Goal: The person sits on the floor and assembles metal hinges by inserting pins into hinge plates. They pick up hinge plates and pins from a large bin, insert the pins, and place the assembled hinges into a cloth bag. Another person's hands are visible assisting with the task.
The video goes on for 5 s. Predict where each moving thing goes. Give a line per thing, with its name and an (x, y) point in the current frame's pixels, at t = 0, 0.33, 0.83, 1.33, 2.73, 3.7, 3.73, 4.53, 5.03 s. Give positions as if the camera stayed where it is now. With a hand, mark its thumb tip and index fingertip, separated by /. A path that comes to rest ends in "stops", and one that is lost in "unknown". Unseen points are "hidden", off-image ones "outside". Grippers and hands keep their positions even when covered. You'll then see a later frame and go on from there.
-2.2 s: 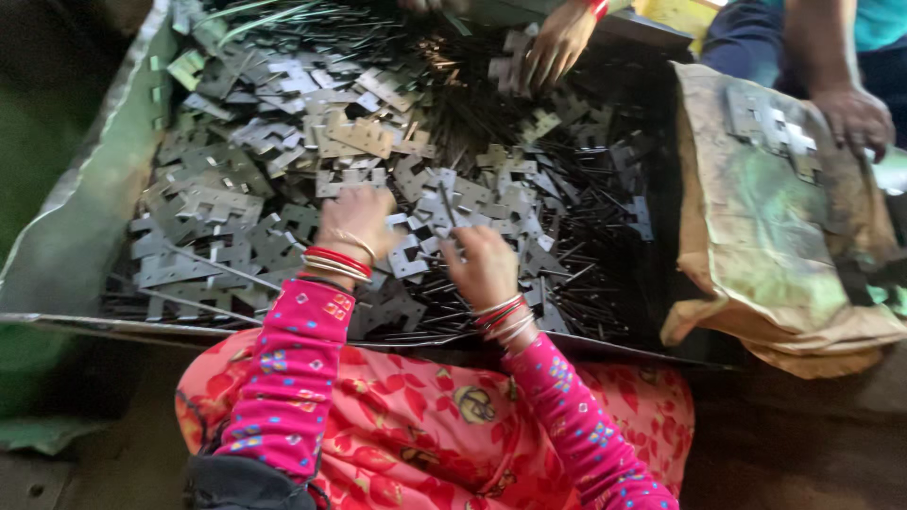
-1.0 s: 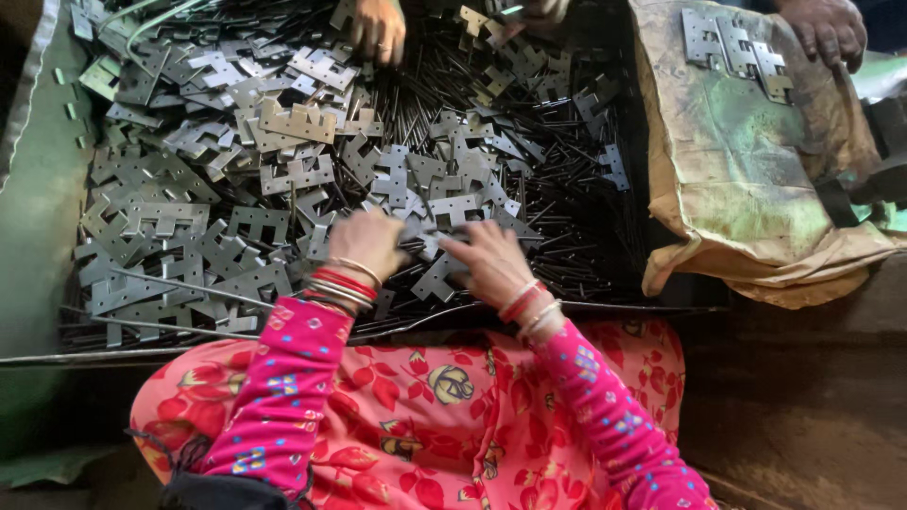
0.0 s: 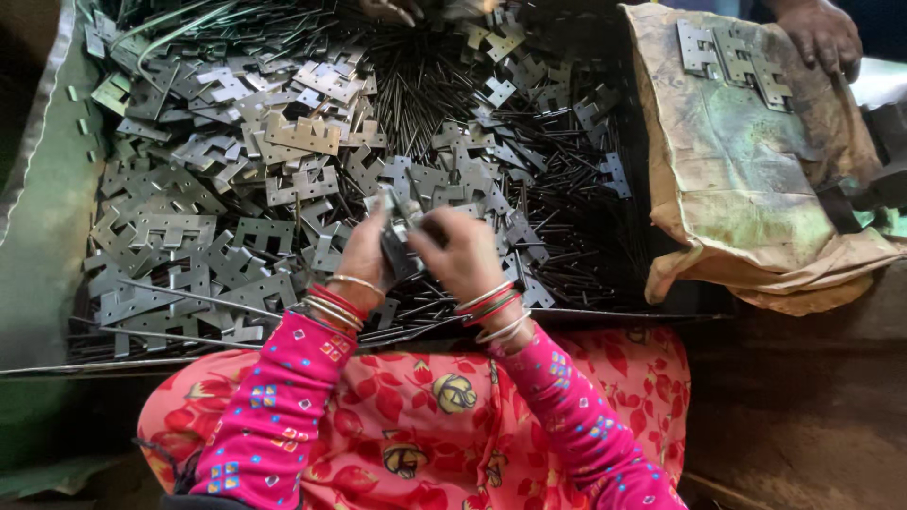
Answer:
steel hinge plate: (395, 244) (403, 244) (568, 176) (792, 174) (780, 173) (780, 173) (780, 173) (780, 173) hidden
steel hinge plate: (414, 220) (416, 220) (578, 160) hidden hidden hidden hidden hidden hidden
steel hinge plate: hidden hidden hidden (347, 180) (323, 183) (424, 269) (425, 271) (448, 255) (757, 178)
steel hinge plate: hidden hidden hidden hidden (493, 234) (439, 258) (441, 258) hidden hidden
left hand: (376, 194)/(407, 205) (386, 202)/(423, 210) (379, 265)/(377, 250) (346, 184)/(356, 186) (362, 192)/(367, 194) (431, 238)/(448, 241) (431, 237)/(450, 242) (361, 262)/(336, 227) (339, 191)/(336, 177)
right hand: (413, 236)/(426, 228) (420, 251)/(415, 233) (576, 196)/(582, 189) (801, 175)/(832, 181) (510, 223)/(510, 219) (459, 244)/(456, 225) (458, 246)/(453, 228) (467, 270)/(462, 256) (768, 188)/(781, 187)

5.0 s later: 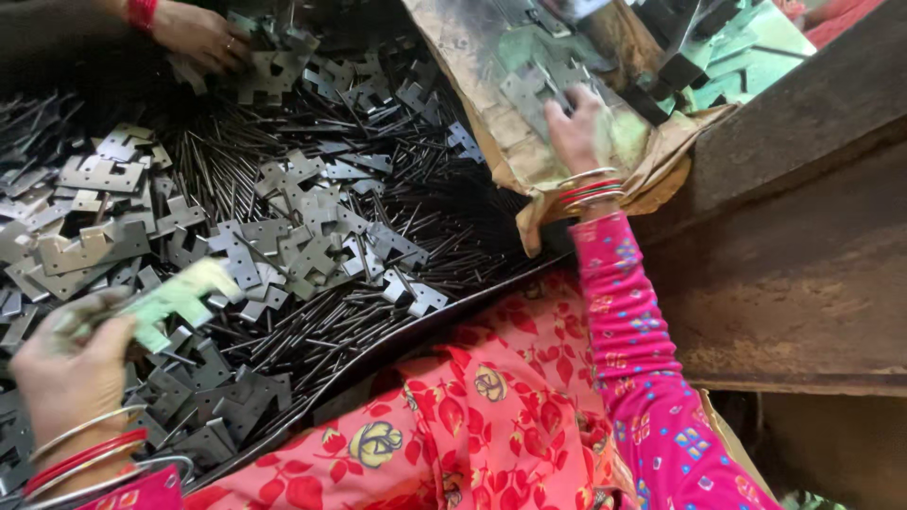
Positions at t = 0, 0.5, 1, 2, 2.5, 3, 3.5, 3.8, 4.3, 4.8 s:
steel hinge plate: (177, 300) (152, 303) (242, 327) (258, 342) (287, 333) (509, 81) (514, 84) hidden hidden hidden
steel hinge plate: hidden (366, 239) (365, 256) (267, 321) (297, 308) hidden hidden hidden hidden hidden
steel hinge plate: hidden hidden hidden hidden hidden hidden (306, 333) (1, 371) (280, 308) (112, 342)
steel hinge plate: hidden hidden hidden hidden hidden hidden hidden (349, 250) (327, 218) (324, 249)
left hand: (131, 309)/(122, 295) (165, 355)/(159, 288) (262, 346)/(229, 343) (211, 302)/(274, 291) (269, 303)/(292, 295) (160, 324)/(127, 325) (308, 337)/(304, 328) outside/(14, 349) (291, 323)/(281, 317) (120, 305)/(152, 296)
right hand: (549, 100)/(561, 93) (361, 243)/(374, 220) (370, 269)/(385, 245) (243, 312)/(247, 287) (301, 336)/(292, 325) (509, 93)/(521, 85) (418, 176)/(424, 162) (337, 236)/(361, 223) (358, 232)/(362, 221) (362, 255)/(359, 255)

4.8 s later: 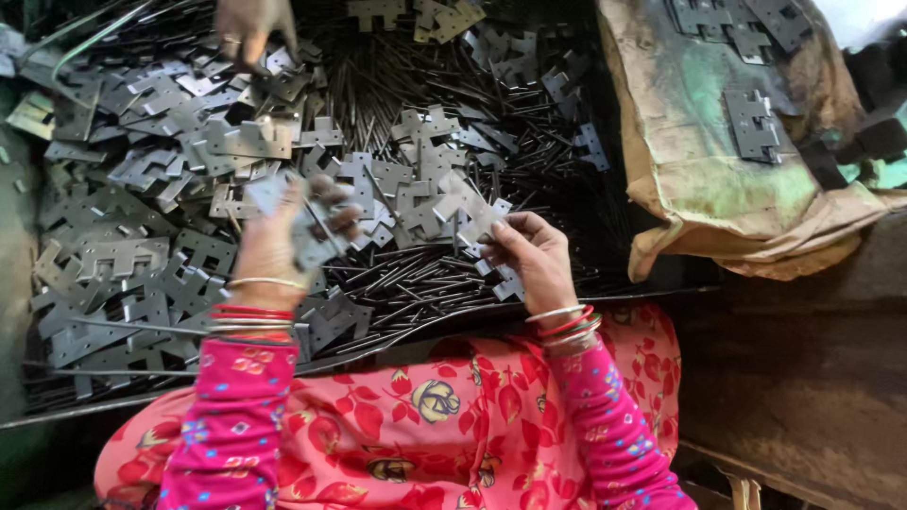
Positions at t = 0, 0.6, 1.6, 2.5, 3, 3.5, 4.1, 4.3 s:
steel hinge plate: (298, 220) (389, 252) (698, 139) (746, 125) stops
steel hinge plate: (469, 207) (408, 235) hidden hidden hidden hidden hidden hidden
steel hinge plate: hidden hidden hidden (220, 250) (365, 280) (369, 246) (321, 195) (364, 213)
steel hinge plate: hidden hidden hidden hidden (500, 213) (553, 224) (520, 219) (524, 242)
left hand: (299, 190)/(321, 192) (388, 227)/(419, 231) (330, 278)/(300, 227) (153, 182)/(213, 197) (375, 224)/(351, 232) (384, 240)/(378, 247) (321, 210)/(325, 192) (360, 219)/(367, 211)
right hand: (502, 226)/(497, 225) (418, 273)/(420, 247) (694, 157)/(707, 146) (476, 223)/(504, 206) (516, 208)/(522, 203) (559, 195)/(547, 191) (508, 236)/(502, 215) (518, 225)/(499, 211)

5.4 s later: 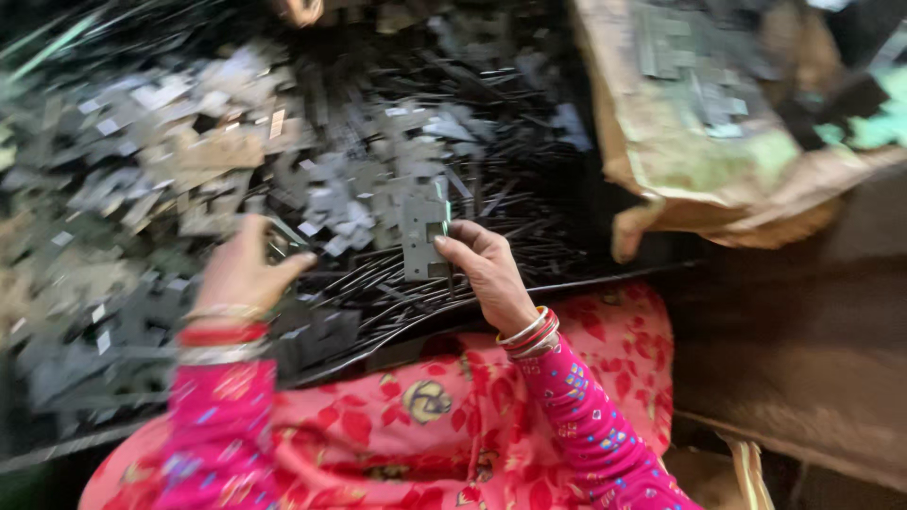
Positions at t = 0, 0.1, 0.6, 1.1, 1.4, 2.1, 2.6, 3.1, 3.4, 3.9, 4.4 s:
steel hinge plate: (422, 229) (464, 206) (735, 118) (692, 104) (692, 104) (692, 104) (692, 104) (692, 104) hidden hidden hidden
steel hinge plate: (441, 213) (468, 193) hidden hidden hidden hidden hidden hidden hidden hidden hidden
steel hinge plate: hidden (265, 222) (294, 225) (300, 222) (362, 254) (308, 238) (360, 258) (405, 246) (477, 199) (755, 65) (750, 52)
steel hinge plate: hidden hidden hidden (446, 208) (443, 211) (450, 198) (378, 242) (423, 228) hidden hidden hidden
steel hinge plate: hidden hidden hidden hidden hidden hidden hidden hidden (279, 213) (276, 221) (373, 246)
left hand: (312, 258)/(280, 238) (284, 230)/(284, 215) (254, 189)/(293, 200) (334, 233)/(334, 237) (354, 271)/(348, 267) (304, 201)/(341, 216) (347, 232)/(378, 229) (288, 256)/(271, 233) (311, 223)/(278, 208) (258, 180)/(295, 196) (384, 253)/(369, 252)
right hand: (441, 240)/(430, 232) (474, 222)/(463, 217) (696, 128)/(769, 105) (442, 212)/(467, 209) (441, 202)/(455, 205) (453, 199)/(455, 200) (408, 245)/(403, 242) (416, 262)/(413, 255) (496, 221)/(501, 208) (768, 67)/(788, 60) (488, 192)/(502, 188)

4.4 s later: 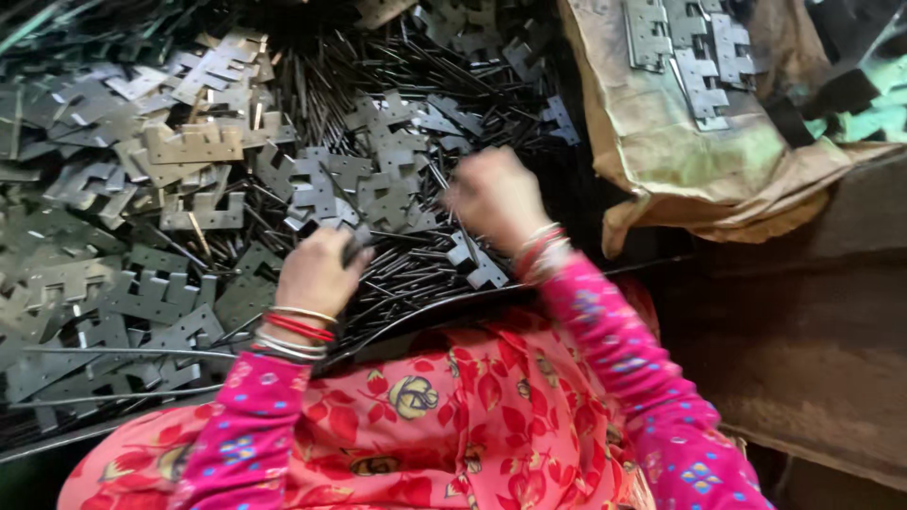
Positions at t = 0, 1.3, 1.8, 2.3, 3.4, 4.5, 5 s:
steel hinge plate: (354, 244) (361, 259) (370, 259) (381, 255) hidden hidden hidden
steel hinge plate: hidden (397, 233) (382, 245) hidden hidden hidden hidden
steel hinge plate: hidden hidden hidden hidden (293, 211) (219, 218) (335, 257)
steel hinge plate: hidden hidden hidden hidden hidden (418, 240) (405, 219)
left hand: (366, 251)/(350, 250) (350, 228)/(374, 231) (357, 227)/(386, 231) (259, 267)/(248, 250) (301, 246)/(321, 223) (261, 211)/(264, 208) (345, 236)/(360, 230)
right hand: (471, 187)/(485, 184) (382, 202)/(387, 187) (385, 268)/(381, 252) (392, 273)/(394, 255) (565, 165)/(581, 150) (444, 270)/(425, 241) (411, 213)/(419, 204)

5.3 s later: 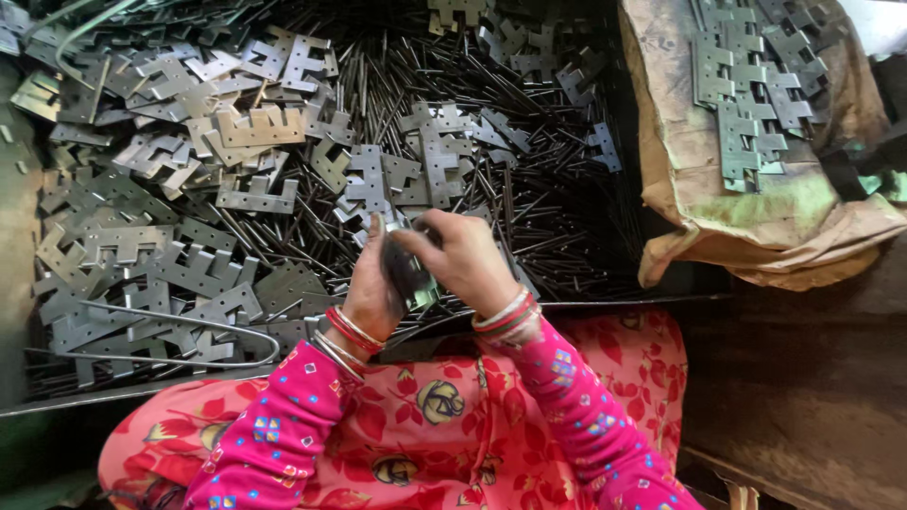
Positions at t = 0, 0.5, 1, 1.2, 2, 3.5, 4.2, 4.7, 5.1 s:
steel hinge plate: (404, 269) (429, 254) (495, 219) (742, 152) (792, 167) stops
steel hinge plate: (421, 255) (445, 239) hidden hidden hidden hidden hidden hidden hidden
steel hinge plate: hidden hidden hidden hidden (321, 214) (381, 235) (444, 247) (464, 246) (639, 149)
steel hinge plate: hidden hidden hidden (467, 230) (467, 230) (433, 218) (462, 233) (485, 234) hidden
steel hinge plate: hidden hidden hidden hidden hidden hidden hidden (358, 246) (340, 200)
left hand: (377, 214)/(418, 223) (379, 205)/(380, 207) (313, 216)/(290, 202) (302, 204)/(271, 197) (302, 172)/(318, 176) (382, 205)/(410, 203) (375, 281)/(368, 275) (355, 233)/(351, 217) (342, 200)/(335, 197)
right hand: (411, 229)/(424, 227) (432, 275)/(431, 263) (522, 251)/(524, 234) (745, 181)/(750, 175) (529, 215)/(540, 201) (445, 228)/(453, 223) (452, 259)/(448, 246) (473, 260)/(472, 244) (647, 179)/(657, 165)

